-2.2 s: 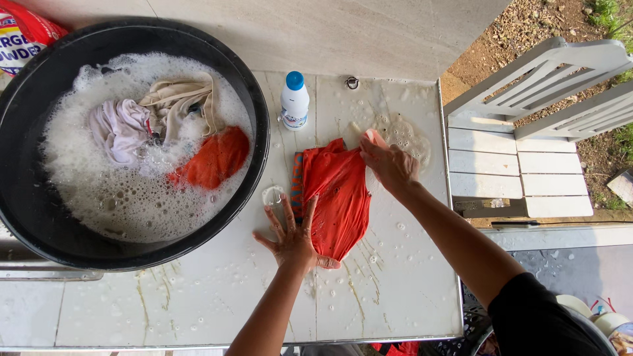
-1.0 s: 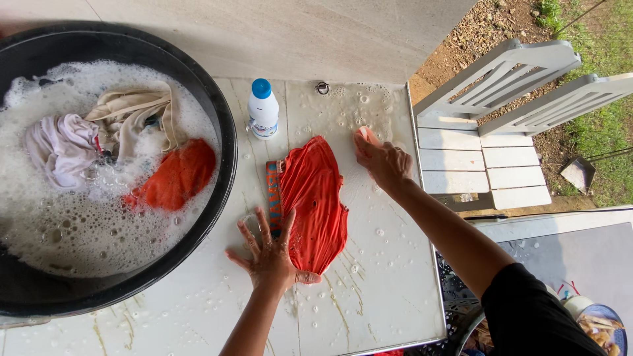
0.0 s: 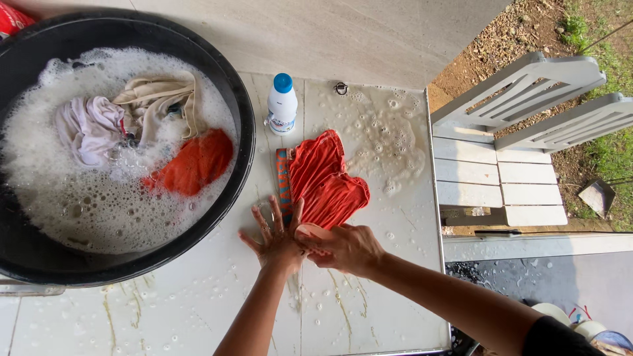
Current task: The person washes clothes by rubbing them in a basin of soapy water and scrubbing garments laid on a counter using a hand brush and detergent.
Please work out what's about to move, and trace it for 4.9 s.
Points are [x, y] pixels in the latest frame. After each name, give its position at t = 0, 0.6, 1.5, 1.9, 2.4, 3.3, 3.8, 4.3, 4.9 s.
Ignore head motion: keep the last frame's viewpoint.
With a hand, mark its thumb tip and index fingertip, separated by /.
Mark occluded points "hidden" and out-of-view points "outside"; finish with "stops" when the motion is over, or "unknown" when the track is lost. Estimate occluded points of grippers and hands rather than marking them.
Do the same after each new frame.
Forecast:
orange underwear with patterned waistband: [322, 185] [319, 180] [321, 178] [315, 199] [325, 186] [320, 171] [313, 224] [317, 215] [314, 202]
orange scrub brush: [315, 236] [374, 124] [346, 111] [349, 184] [351, 173] [409, 173] [377, 262] [341, 152] [293, 231]
left hand: [319, 243]/[297, 195] [324, 243]/[296, 194] [324, 240]/[297, 194] [295, 173]/[291, 162] [339, 130]/[341, 108] [323, 107]/[324, 52] [285, 267]/[277, 263] [288, 266]/[221, 254] [295, 268]/[215, 237]
right hand: [334, 211]/[315, 205] [342, 157]/[340, 139] [341, 110]/[363, 92] [340, 184]/[341, 186] [344, 165]/[338, 161] [394, 174]/[381, 148] [363, 263]/[374, 231] [331, 174]/[332, 158] [311, 209]/[297, 202]

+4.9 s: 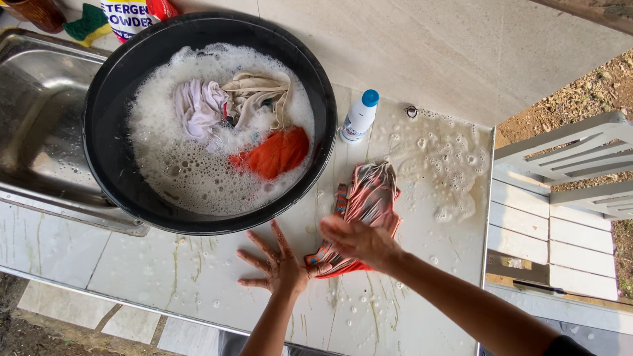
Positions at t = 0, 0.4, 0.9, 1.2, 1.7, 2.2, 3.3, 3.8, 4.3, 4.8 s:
orange underwear with patterned waistband: [363, 210] [359, 221] [328, 246] [282, 205] [215, 176] [208, 164] [222, 164] [198, 147] [203, 165] [208, 166]
orange scrub brush: [338, 231] [429, 161] [422, 162] stops
left hand: [333, 266]/[269, 220] [332, 269]/[270, 220] [320, 258]/[317, 244] [266, 243]/[259, 214] [207, 133]/[205, 138] [207, 144]/[210, 150] [209, 152]/[208, 140] [190, 119]/[198, 125] [197, 139]/[175, 157] [209, 133]/[210, 140]
right hand: [355, 216]/[345, 207] [405, 174]/[409, 155] [337, 216]/[325, 213] [328, 154]/[303, 162] [230, 153]/[232, 161] [202, 143]/[205, 150] [223, 157]/[242, 163] [194, 127]/[181, 124] [228, 132]/[221, 144] [223, 151]/[213, 155]

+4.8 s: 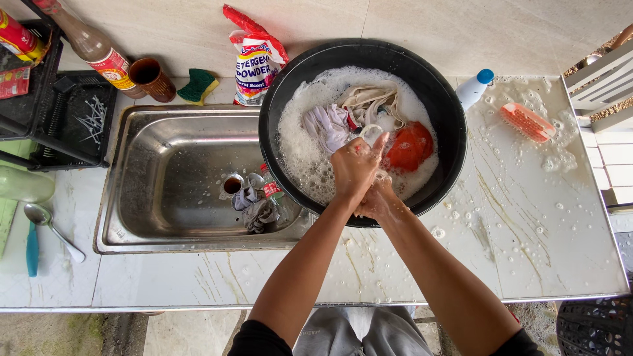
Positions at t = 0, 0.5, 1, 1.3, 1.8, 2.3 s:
orange underwear with patterned waistband: [368, 170] [359, 178] [380, 142] [379, 140] [355, 144] [365, 144]
left hand: [383, 139]/[372, 147] [331, 194]/[328, 185] [357, 166]/[361, 156] [366, 143]/[373, 115] [343, 103]/[368, 108] [375, 112]/[379, 125]
right hand: [368, 157]/[357, 163] [371, 189]/[369, 176] [403, 122]/[389, 125] [366, 175]/[372, 159] [372, 158]/[357, 143] [348, 165]/[346, 167]

